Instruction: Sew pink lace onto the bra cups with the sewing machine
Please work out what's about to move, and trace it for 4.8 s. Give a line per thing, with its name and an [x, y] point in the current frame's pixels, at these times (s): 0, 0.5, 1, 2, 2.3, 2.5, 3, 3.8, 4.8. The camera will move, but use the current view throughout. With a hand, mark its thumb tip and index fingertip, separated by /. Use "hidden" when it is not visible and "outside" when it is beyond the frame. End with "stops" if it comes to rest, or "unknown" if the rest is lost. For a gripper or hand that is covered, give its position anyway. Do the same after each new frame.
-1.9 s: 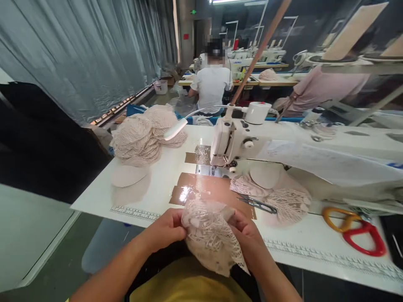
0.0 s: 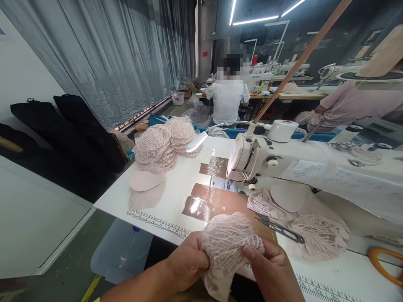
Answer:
pink lace bra cup: [227, 247] [235, 252] [223, 256] [223, 242] [213, 223] [187, 183] [209, 190] [210, 184] [211, 204]
left hand: [222, 272]/[232, 256] [204, 256]/[208, 226] [220, 254]/[219, 253] [225, 220]/[221, 231] [207, 193]/[203, 203] [191, 169]/[187, 178] [225, 207]/[223, 208] [225, 193]/[228, 189] [210, 206]/[222, 211]
right hand: [243, 245]/[238, 243] [235, 255]/[232, 243] [226, 239]/[223, 244] [228, 219]/[230, 227] [239, 208]/[235, 209] [251, 207]/[249, 208] [237, 204]/[227, 203] [241, 204]/[227, 194] [238, 202]/[228, 197]

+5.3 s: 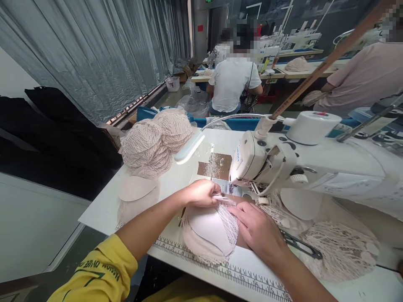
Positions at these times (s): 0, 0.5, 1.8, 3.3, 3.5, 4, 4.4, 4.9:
pink lace bra cup: [210, 228] [210, 221] [212, 220] [203, 205] stops
left hand: [214, 203]/[217, 201] [201, 176]/[202, 176] [224, 206]/[231, 193] [221, 224]/[229, 223] [220, 224]/[226, 223] [221, 222]/[227, 223] [219, 219]/[230, 211] [219, 217]/[228, 212]
right hand: [239, 214]/[227, 210] [243, 215]/[228, 209] [245, 212]/[234, 202] [247, 242]/[230, 227] [247, 243]/[230, 228] [248, 233]/[232, 221] [248, 231]/[232, 221] [251, 234]/[232, 220]

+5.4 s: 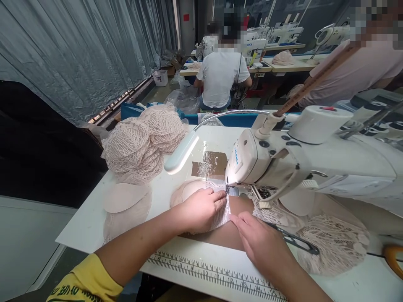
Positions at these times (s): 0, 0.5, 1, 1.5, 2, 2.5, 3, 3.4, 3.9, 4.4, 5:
pink lace bra cup: [201, 202] [201, 187] [199, 179] [199, 179] [199, 179] [203, 204] [206, 213] [206, 212] [205, 200] [206, 198] [206, 190]
left hand: [217, 215]/[227, 200] [216, 201]/[227, 194] [216, 195]/[228, 192] [212, 193]/[224, 188] [213, 195]/[225, 189] [214, 197]/[208, 194] [220, 210]/[221, 205] [221, 209]/[227, 198] [216, 205]/[223, 195] [221, 209]/[229, 196] [222, 202]/[227, 193]
right hand: [247, 226]/[230, 217] [245, 215]/[229, 202] [243, 209]/[227, 196] [240, 206]/[228, 196] [238, 206]/[228, 197] [241, 206]/[230, 197] [243, 207]/[232, 197] [240, 207]/[227, 198] [234, 216]/[226, 212] [237, 205]/[227, 196] [236, 205]/[227, 196]

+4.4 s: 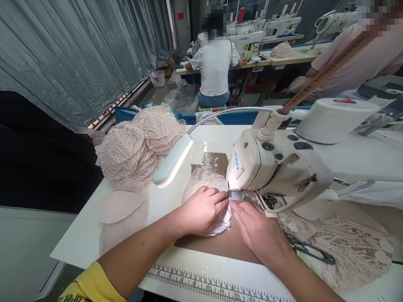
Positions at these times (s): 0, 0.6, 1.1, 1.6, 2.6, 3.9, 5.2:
pink lace bra cup: [207, 204] [206, 195] [206, 194] [204, 194] [202, 192] [201, 191] [199, 188]
right hand: [240, 211]/[229, 200] [239, 211]/[229, 201] [243, 210]/[233, 200] [238, 216]/[228, 210] [237, 215]/[228, 207] [238, 216]/[229, 207] [245, 215]/[230, 205]

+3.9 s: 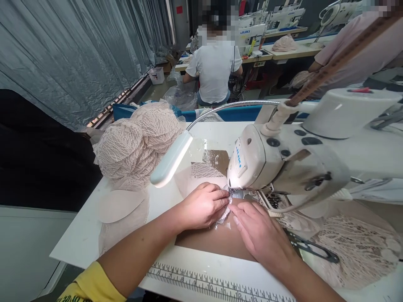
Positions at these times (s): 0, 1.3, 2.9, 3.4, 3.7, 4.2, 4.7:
pink lace bra cup: [201, 190] [199, 187] [187, 172] stops
pink lace bra cup: [122, 213] [122, 213] [122, 213] [131, 226] [202, 286] [216, 255] [217, 253]
left hand: [228, 210]/[233, 202] [229, 209]/[232, 206] [198, 185]/[198, 174] [114, 218]/[112, 222] [185, 266]/[188, 241] [220, 241]/[224, 215] [219, 217]/[214, 210]
right hand: [239, 214]/[230, 206] [246, 214]/[231, 203] [239, 212]/[229, 203] [237, 215]/[228, 202] [242, 217]/[234, 207] [237, 229]/[243, 232] [239, 226]/[234, 224]

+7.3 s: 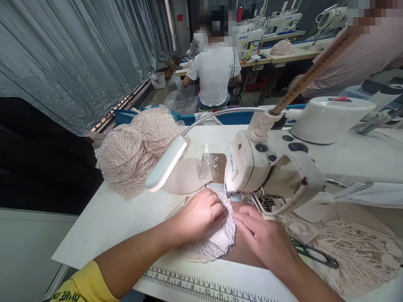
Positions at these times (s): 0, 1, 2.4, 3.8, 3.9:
left hand: [227, 215]/[224, 213] [224, 210]/[223, 216] [227, 205]/[218, 215] [226, 213]/[223, 218] [225, 211]/[223, 217]
right hand: [240, 218]/[230, 211] [237, 216]/[232, 218] [232, 210]/[228, 200] [231, 209]/[227, 212] [231, 210]/[227, 212]

